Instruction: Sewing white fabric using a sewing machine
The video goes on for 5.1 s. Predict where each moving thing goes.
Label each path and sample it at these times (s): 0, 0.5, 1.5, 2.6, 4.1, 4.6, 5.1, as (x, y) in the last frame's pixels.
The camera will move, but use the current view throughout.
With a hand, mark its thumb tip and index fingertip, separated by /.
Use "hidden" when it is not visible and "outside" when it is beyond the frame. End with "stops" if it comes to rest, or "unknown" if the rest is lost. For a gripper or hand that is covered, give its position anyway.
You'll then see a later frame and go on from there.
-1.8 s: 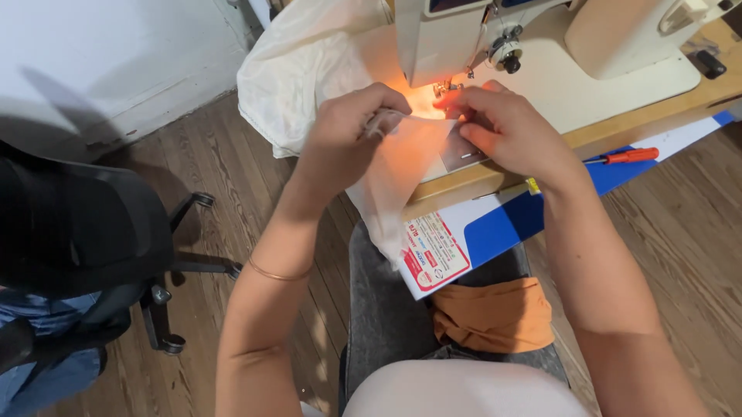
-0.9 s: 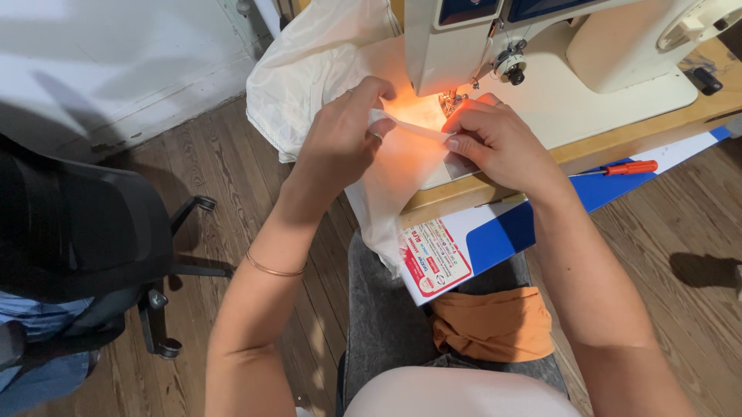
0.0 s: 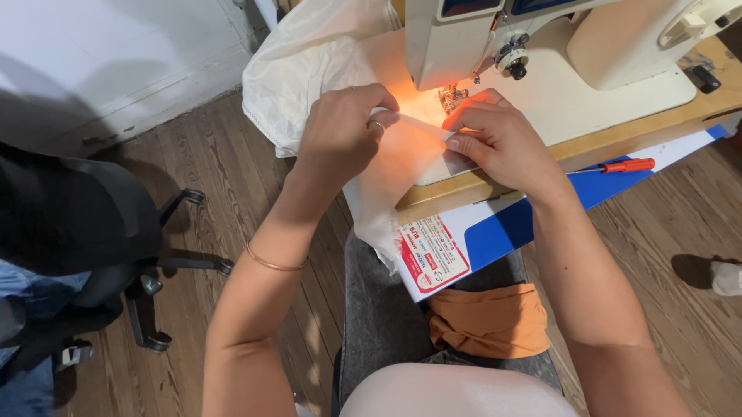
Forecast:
white fabric: (345, 81) (384, 146) (383, 140) (387, 123) (366, 114) (377, 96) (369, 96)
left hand: (389, 115)/(389, 118) (400, 95)/(401, 100) (407, 91)/(415, 56) (400, 75)/(410, 46) (460, 199)/(471, 154) (460, 195)/(472, 155) (457, 190)/(473, 157)
right hand: (449, 136)/(455, 143) (481, 178)/(465, 180) (482, 176)/(475, 185) (479, 192)/(477, 188) (709, 16)/(699, 38) (686, 30)/(730, 6) (700, 47)/(716, 58)

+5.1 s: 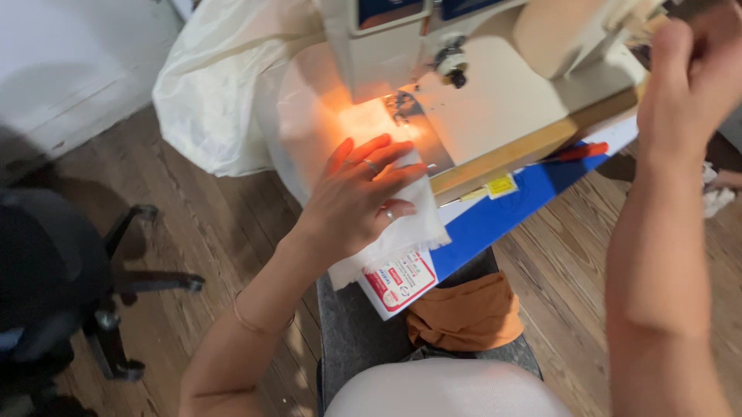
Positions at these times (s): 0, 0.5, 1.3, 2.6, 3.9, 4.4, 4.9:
white fabric: (301, 116) (325, 155) (326, 152) (314, 135) (315, 127) (311, 127) (298, 131)
left hand: (411, 209)/(424, 173) (347, 79)/(344, 64) (362, 83)/(367, 59) (335, 58)/(344, 54) (314, 83)/(324, 77) unknown
right hand: (646, 37)/(663, 49) (430, 187)/(415, 174) (431, 194)/(417, 169) (431, 196)/(415, 161) (426, 197)/(420, 150) (425, 202)/(416, 144) (423, 203)/(412, 140)

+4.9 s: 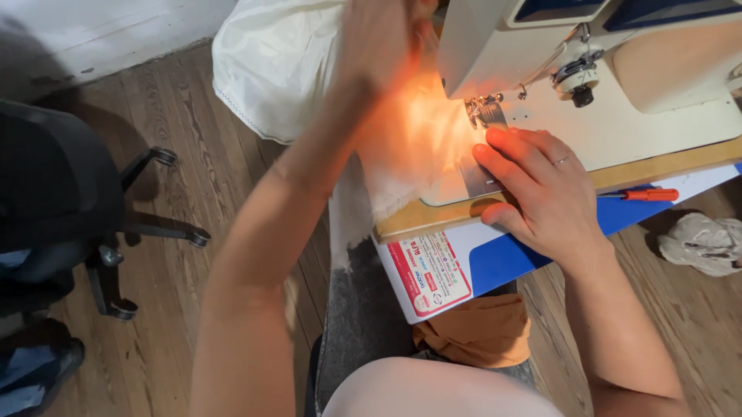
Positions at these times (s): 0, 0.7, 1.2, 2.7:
white fabric: (365, 116) (350, 70) (339, 67) (333, 85)
right hand: (485, 219)/(482, 149) outside outside (741, 67)/outside

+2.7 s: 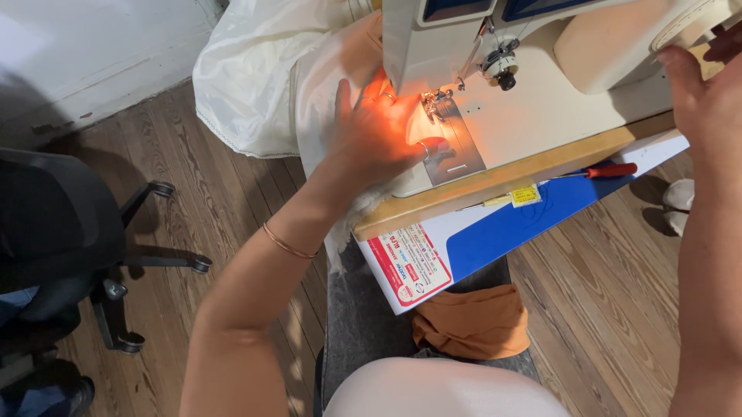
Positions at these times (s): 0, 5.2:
white fabric: (301, 98) (363, 269)
left hand: (449, 144)/(422, 101) (357, 370)/(364, 369)
right hand: (669, 46)/(710, 54) (520, 44)/(525, 51)

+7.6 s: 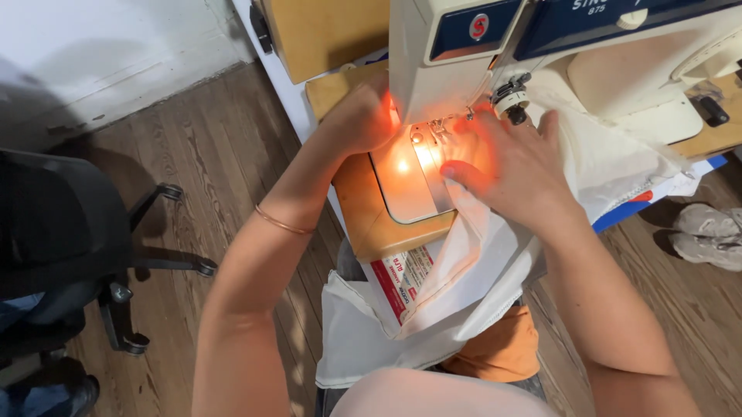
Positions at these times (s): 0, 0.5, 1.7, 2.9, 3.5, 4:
white fabric: (499, 232) (499, 225) (495, 225) (494, 233) (515, 243) (505, 242)
left hand: (382, 105)/(390, 104) (397, 55)/(422, 48) (414, 125)/(417, 81) (409, 111)/(410, 72) (456, 211)/(475, 182) (431, 224)/(464, 207)
right hand: (447, 162)/(464, 135) (439, 165)/(467, 136) (437, 176)/(453, 131) (444, 185)/(460, 115) (514, 161)/(519, 113) (701, 91)/outside

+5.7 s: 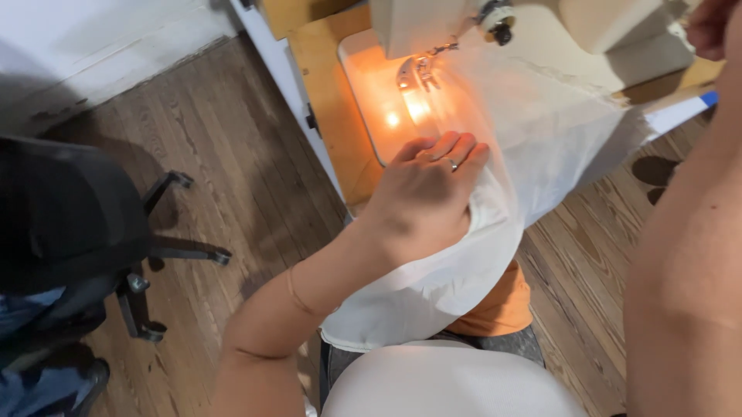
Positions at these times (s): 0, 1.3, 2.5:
white fabric: (493, 185) (515, 148) (542, 112)
left hand: (455, 196)/(479, 152) (371, 123)/(407, 119) (454, 103)/(429, 69)

